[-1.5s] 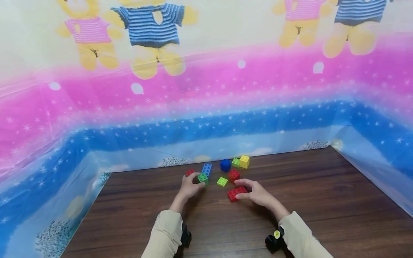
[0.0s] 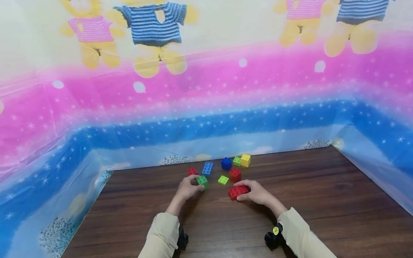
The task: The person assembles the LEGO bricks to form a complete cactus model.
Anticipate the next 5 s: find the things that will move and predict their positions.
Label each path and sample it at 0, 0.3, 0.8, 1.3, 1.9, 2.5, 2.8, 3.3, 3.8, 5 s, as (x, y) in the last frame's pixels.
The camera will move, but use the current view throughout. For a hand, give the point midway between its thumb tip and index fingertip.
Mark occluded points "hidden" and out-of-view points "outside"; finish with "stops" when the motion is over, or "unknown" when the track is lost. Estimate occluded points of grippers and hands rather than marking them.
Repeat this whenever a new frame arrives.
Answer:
dark green square brick: (203, 183) (208, 184) (218, 188) (224, 190) (224, 193) stops
long red brick: (238, 192) (238, 192) (240, 184) (236, 182) (228, 183) stops
left hand: (198, 179) (204, 181) (213, 185) (218, 187) stops
right hand: (230, 188) (230, 189) (231, 181) (225, 179) (217, 180) stops

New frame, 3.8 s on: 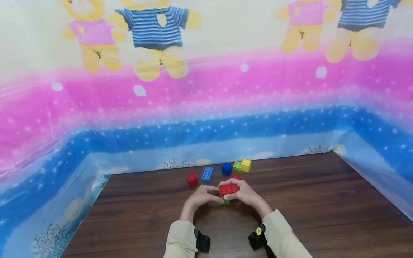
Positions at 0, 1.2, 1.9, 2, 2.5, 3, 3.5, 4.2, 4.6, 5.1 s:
left hand: (219, 192) (219, 193) (217, 192) (217, 192) (215, 178) (224, 170) (228, 167) (228, 163) (232, 162) (234, 163)

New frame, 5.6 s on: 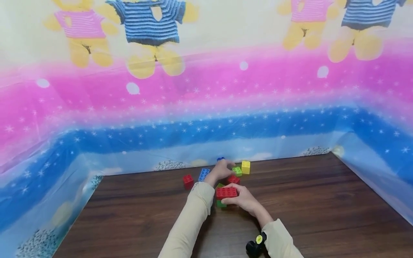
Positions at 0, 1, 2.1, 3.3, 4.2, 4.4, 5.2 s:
lime green square brick: (237, 171) (236, 172) (221, 164) (220, 188) stops
left hand: (231, 168) (230, 170) (217, 163) (216, 187) stops

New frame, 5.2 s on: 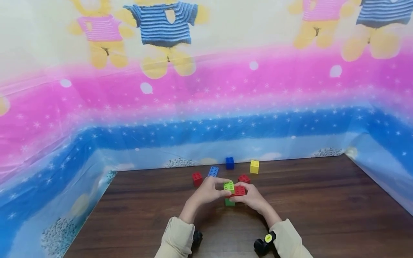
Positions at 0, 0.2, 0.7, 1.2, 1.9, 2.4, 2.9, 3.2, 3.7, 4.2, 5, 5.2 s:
left hand: (227, 184) (227, 185) (227, 185) (227, 185) (227, 186) (227, 185) (227, 185) (226, 182) (215, 169) (215, 167) (209, 167) (208, 168)

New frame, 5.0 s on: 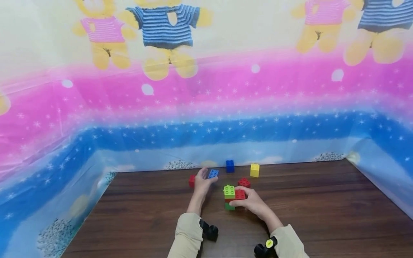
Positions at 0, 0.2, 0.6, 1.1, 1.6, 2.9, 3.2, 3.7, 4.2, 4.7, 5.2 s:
long light blue brick: (213, 174) (213, 174) (212, 175) (213, 176) (214, 178) (211, 175) (211, 174) (210, 168) (215, 163) (223, 174) (224, 185)
left hand: (208, 170) (208, 170) (210, 172) (210, 173) (210, 174) (209, 173) (208, 172) (208, 165) (213, 161) (221, 172) (221, 184)

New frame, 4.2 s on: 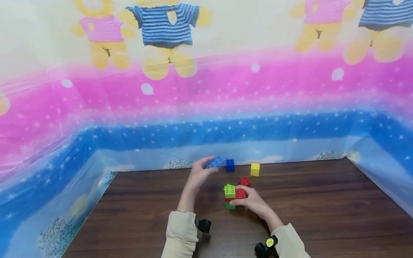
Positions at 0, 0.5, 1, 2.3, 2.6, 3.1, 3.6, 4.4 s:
long light blue brick: (215, 163) (223, 174) (224, 184) stops
left hand: (213, 161) (221, 172) (221, 183) (229, 183) (228, 183) stops

